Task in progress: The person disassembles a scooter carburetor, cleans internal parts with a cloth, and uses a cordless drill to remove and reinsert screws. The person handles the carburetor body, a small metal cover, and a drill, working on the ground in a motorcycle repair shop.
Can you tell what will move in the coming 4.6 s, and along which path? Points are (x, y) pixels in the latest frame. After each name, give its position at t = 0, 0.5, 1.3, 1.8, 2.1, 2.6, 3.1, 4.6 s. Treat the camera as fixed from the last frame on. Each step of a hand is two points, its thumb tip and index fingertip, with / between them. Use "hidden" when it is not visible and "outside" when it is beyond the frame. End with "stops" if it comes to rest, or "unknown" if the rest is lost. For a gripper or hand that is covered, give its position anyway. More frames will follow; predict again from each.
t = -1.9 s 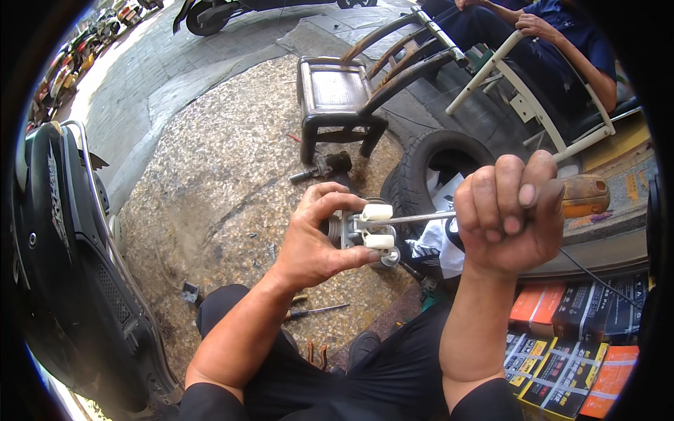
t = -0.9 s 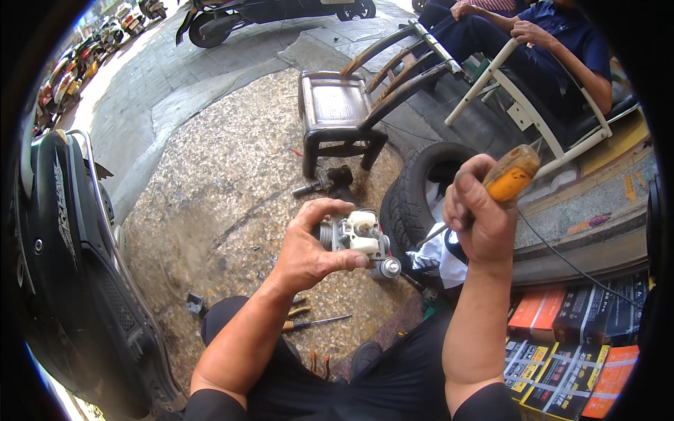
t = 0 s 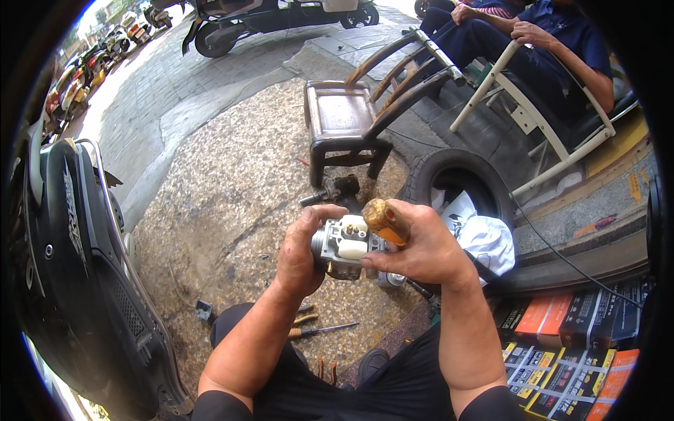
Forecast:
carburetor body with white floats: (348, 243) (350, 245) (344, 241) (343, 237) (341, 235) (300, 192) (348, 134) (354, 278)
large yellow-handled screwdriver: (388, 224) (397, 219) (401, 219) (418, 208) (401, 215) (419, 203) (426, 193) (511, 251)
left hand: (305, 207)/(341, 211) (311, 211)/(342, 214) (304, 210)/(334, 209) (300, 208)/(327, 205) (301, 209)/(322, 204) (292, 205)/(290, 173) (332, 190)/(372, 124) (333, 243)/(349, 244)
right hand: (362, 264)/(363, 221) (364, 253)/(370, 213) (370, 251)/(371, 211) (382, 232)/(380, 214) (368, 239)/(369, 216) (380, 226)/(378, 219) (381, 222)/(372, 206) (611, 242)/(567, 216)

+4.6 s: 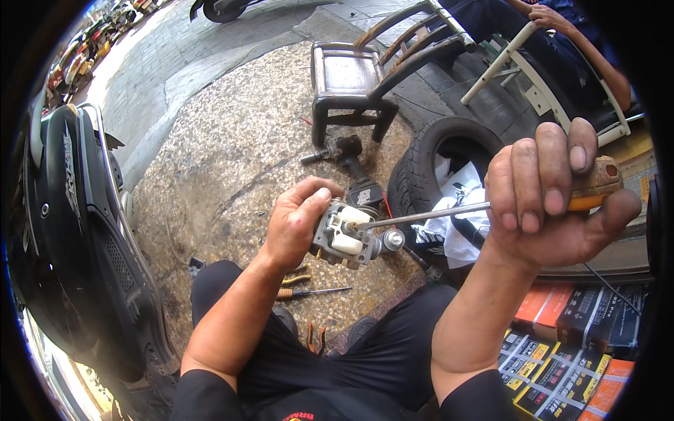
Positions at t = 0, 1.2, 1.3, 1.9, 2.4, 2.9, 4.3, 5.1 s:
carburetor body with white floats: (344, 233) (344, 237) (344, 237) (345, 237) (345, 240) (347, 240) (294, 201) (282, 181)
large yellow-handled screwdriver: (516, 203) (514, 212) (513, 211) (500, 203) (497, 204) (495, 186) (331, 146) (374, 286)
left hand: (324, 193)/(341, 196) (328, 194)/(344, 198) (328, 195)/(344, 199) (334, 195)/(343, 203) (331, 194)/(343, 202) (326, 200)/(336, 207) (250, 164)/(300, 164) (231, 168)/(270, 152)
right hand: (629, 211)/(581, 166) (628, 228)/(581, 180) (627, 229)/(580, 181) (619, 194)/(552, 158) (617, 174)/(556, 154) (593, 185)/(524, 148) (329, 144)/(332, 145) (469, 241)/(480, 240)

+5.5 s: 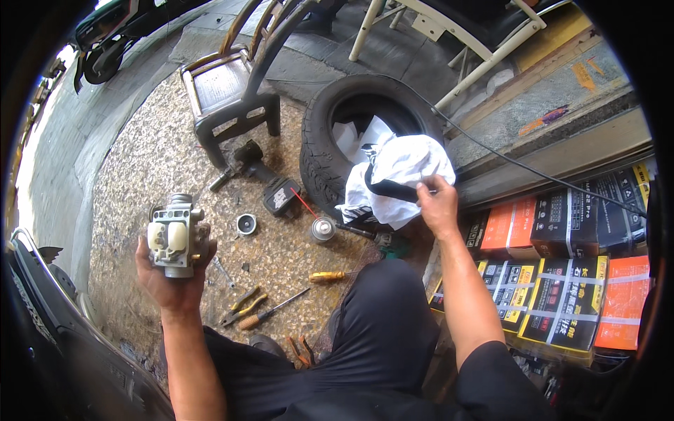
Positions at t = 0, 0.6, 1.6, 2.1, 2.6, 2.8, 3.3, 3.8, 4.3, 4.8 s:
carburetor body with white floats: (175, 235) (161, 243) (269, 275) (276, 276) (266, 275) stops
square metal float bowl cover with hose: (165, 332) (165, 332) (165, 332) (165, 332) (165, 332) (168, 332) (172, 331) (137, 287) (144, 223) (175, 202)
thin black rubber gasket: (430, 183) (348, 133) (296, 124) (296, 129) (279, 136) (281, 136) (302, 149) (267, 167) (187, 194) (172, 177)
left hand: (143, 237)/(172, 206) (144, 236)/(179, 204) (262, 261)/(261, 264) (273, 260)/(266, 266) (226, 232)/(223, 235) (149, 237)/(142, 236) (187, 338)/(166, 337) (157, 296)/(139, 288) (174, 242)/(154, 219) (204, 222)/(183, 196)
right hand: (419, 183)/(421, 185) (361, 130)/(358, 130) (316, 123)/(309, 124) (316, 127)/(308, 127) (290, 132)/(285, 133) (296, 136)/(292, 137) (315, 144)/(314, 144) (269, 162)/(269, 157) (198, 185)/(198, 182) (185, 174)/(178, 165)

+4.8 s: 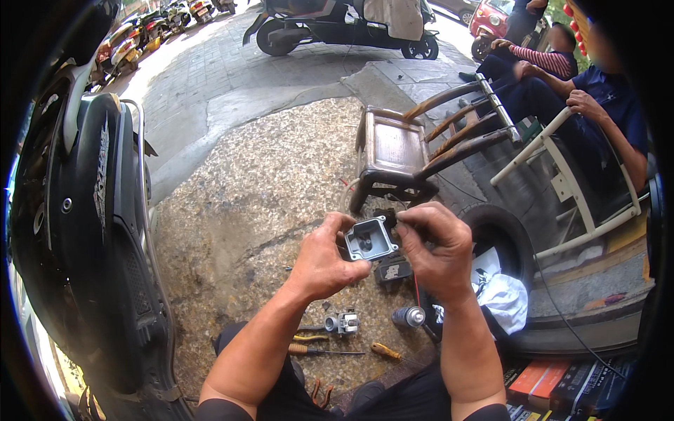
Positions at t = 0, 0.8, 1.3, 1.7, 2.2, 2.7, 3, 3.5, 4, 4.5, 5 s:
square metal float bowl cover with hose: (368, 239) (367, 245) (369, 248) (371, 249) (378, 251) (377, 251) (377, 251) (377, 253) (382, 259) stops
thin black rubber gasket: (388, 223) (370, 245) (371, 248) (373, 249) (379, 248) (379, 248) (378, 248) (379, 250) (383, 258) stops
left hand: (364, 264)/(351, 229) (370, 270)/(357, 231) (373, 272)/(359, 238) (373, 274)/(360, 235) (378, 275)/(370, 239) (377, 276)/(370, 238) (379, 276)/(369, 239) (381, 279)/(370, 240) (374, 281)/(369, 241) stops
right hand: (399, 229)/(401, 220) (381, 264)/(378, 254) (386, 274)/(379, 261) (385, 271)/(382, 257) (378, 271)/(375, 254) (374, 271)/(371, 255) (377, 272)/(370, 255) (383, 271)/(368, 254) (409, 249)/(400, 231) (396, 259)/(385, 238) (391, 263)/(379, 243)

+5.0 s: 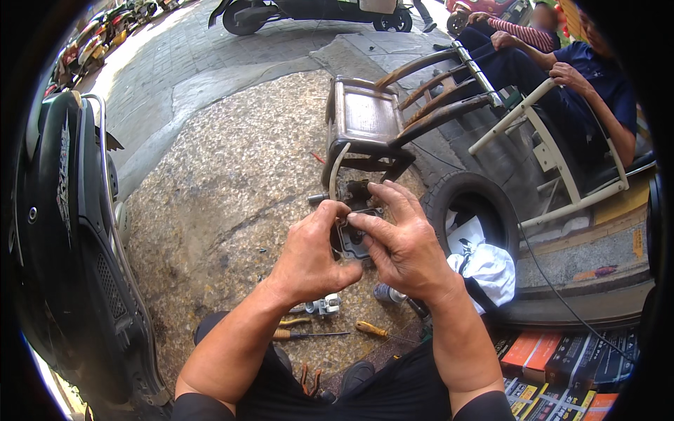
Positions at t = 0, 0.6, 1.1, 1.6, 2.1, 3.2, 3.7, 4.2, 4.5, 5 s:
square metal float bowl cover with hose: (357, 234) (359, 233) (350, 220) (347, 214) (355, 220) (363, 215) (362, 215) (360, 221) (359, 229) (359, 236)
thin black rubber gasket: (357, 234) (360, 233) (352, 220) (349, 214) (356, 220) (364, 215) (362, 215) (363, 221) (380, 224) (396, 232)
left hand: (353, 258)/(346, 213) (355, 260)/(344, 214) (349, 247)/(330, 202) (348, 241)/(329, 199) (351, 248)/(337, 201) (345, 231)/(344, 198) (354, 242)/(344, 201) (359, 247)/(349, 208) (352, 253)/(342, 213) (346, 258)/(344, 218)
right hand: (368, 237)/(354, 215) (383, 229)/(377, 208) (383, 244)/(374, 212) (375, 257)/(367, 221) (376, 237)/(375, 207) (361, 236)/(372, 207) (367, 230)/(376, 205) (363, 241)/(364, 234) (395, 218)/(394, 222) (428, 232)/(424, 228)

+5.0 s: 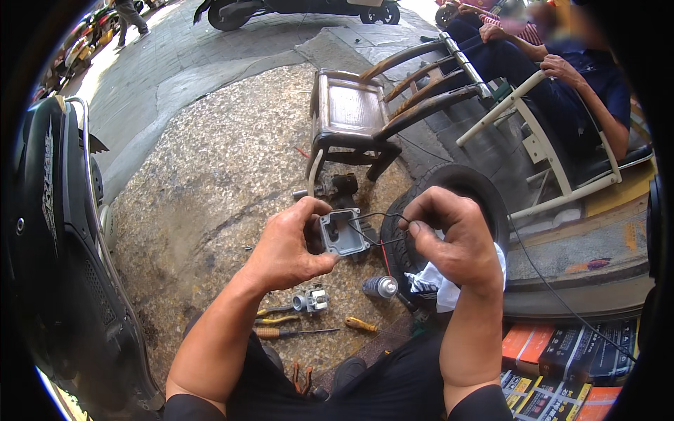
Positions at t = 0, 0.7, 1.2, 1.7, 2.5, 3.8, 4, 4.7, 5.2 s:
square metal float bowl cover with hose: (343, 233) (348, 273) (347, 277) (346, 247) (346, 252) (349, 248) (349, 247) (349, 245) (349, 237)
thin black rubber gasket: (380, 228) (357, 283) (349, 282) (349, 245) (347, 253) (351, 248) (351, 247) (351, 245) (350, 237)
left hand: (330, 256)/(327, 215) (330, 292)/(344, 254) (334, 294)/(339, 259) (338, 278)/(338, 228) (337, 276)/(340, 234) (340, 273)/(339, 232) (338, 273)/(338, 231) (340, 271)/(336, 230) (339, 267)/(335, 225)
right hand: (414, 228)/(410, 224) (375, 268)/(371, 262) (356, 260)/(350, 252) (362, 273)/(365, 265) (367, 272)/(366, 264) (374, 270)/(378, 264) (373, 270)/(378, 263) (370, 269)/(363, 255) (364, 268)/(333, 245)

